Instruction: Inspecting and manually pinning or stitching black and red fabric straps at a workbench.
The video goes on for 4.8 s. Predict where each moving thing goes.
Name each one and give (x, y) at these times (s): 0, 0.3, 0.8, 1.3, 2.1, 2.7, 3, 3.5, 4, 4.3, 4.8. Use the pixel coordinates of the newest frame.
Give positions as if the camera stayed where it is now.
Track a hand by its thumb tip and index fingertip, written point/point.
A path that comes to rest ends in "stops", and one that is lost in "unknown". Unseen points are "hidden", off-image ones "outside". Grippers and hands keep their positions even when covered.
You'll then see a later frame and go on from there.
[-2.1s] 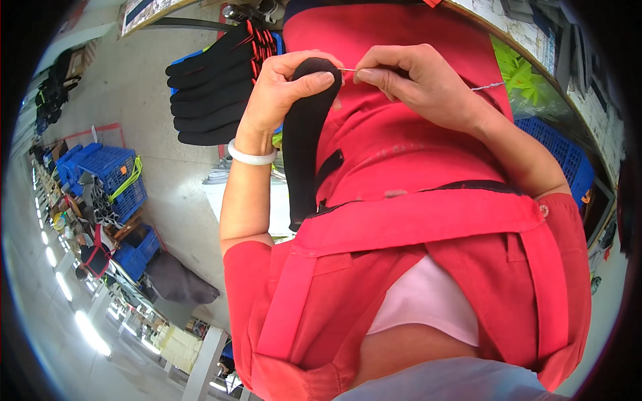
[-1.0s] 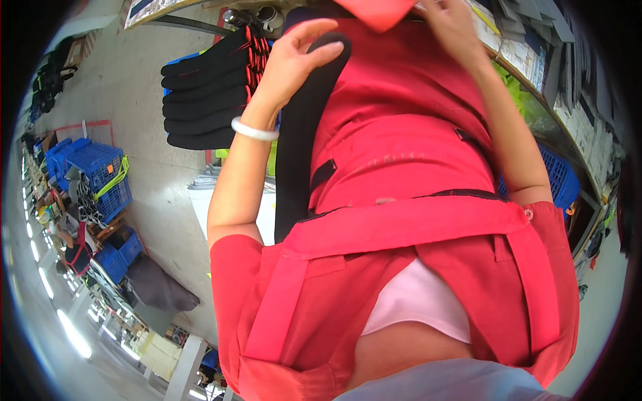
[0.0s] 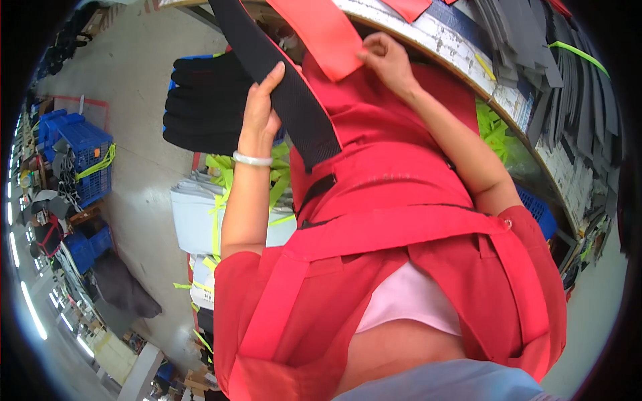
black strap with red backing: (273, 68) (264, 62) (272, 43) (253, 48) (273, 82) (283, 96) (302, 146) (306, 148) (257, 73) (265, 74) (238, 65)
red fabric strap: (313, 22) (397, 18) (404, 17) stops
left hand: (280, 67)/(289, 68) (279, 52)/(283, 52) (311, 69)/(324, 64) (282, 41)/(298, 34) (185, 82)/(197, 78) (188, 97)/(184, 96) (328, 108)/(331, 96) (345, 104)/(344, 104) (232, 42)/(243, 39) (273, 54)/(272, 49) (287, 68)/(281, 65)
right hand: (359, 48)/(364, 40) (396, 9)/(397, 12) (334, 91)/(338, 88) (346, 77)/(339, 68) (362, 81)/(355, 76) (387, 80)/(376, 76) (360, 70)/(350, 74) (350, 55)/(351, 57) (303, 107)/(298, 103) (305, 117)/(306, 116) (312, 119)/(317, 119)

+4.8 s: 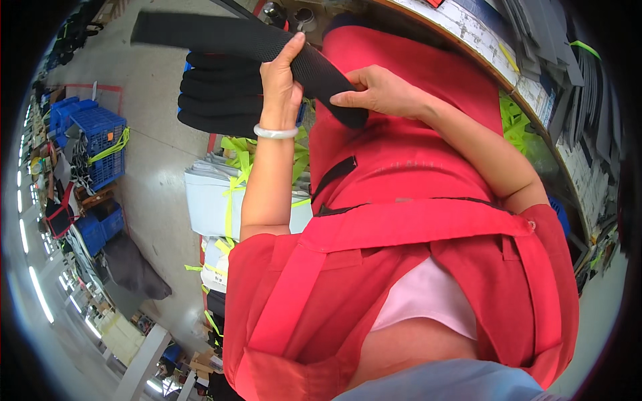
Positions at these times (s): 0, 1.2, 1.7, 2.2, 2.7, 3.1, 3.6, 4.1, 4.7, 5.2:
black strap with red backing: (259, 40) (271, 55) (298, 30) outside (260, 39) (230, 57) (225, 52) (237, 37) stops
red fabric strap: (434, 2) (434, 2) (434, 2) (434, 2) (434, 2) (434, 2) (434, 2) (434, 2) outside outside
left hand: (309, 46)/(304, 42) (320, 50)/(320, 51) (211, 65)/(209, 63) (347, 65)/(334, 52) (318, 38)/(325, 37) (319, 64)/(327, 67) (275, 59)/(281, 62) (279, 69)/(285, 67) (287, 53)/(300, 48) outside
right hand: (335, 97)/(340, 98) (348, 95)/(355, 102) (450, 22)/(446, 33) (359, 40)/(356, 50) (354, 65)/(358, 72) (330, 53)/(329, 52) (338, 54)/(333, 59) (339, 53)/(334, 58) outside (472, 87)/(478, 86)

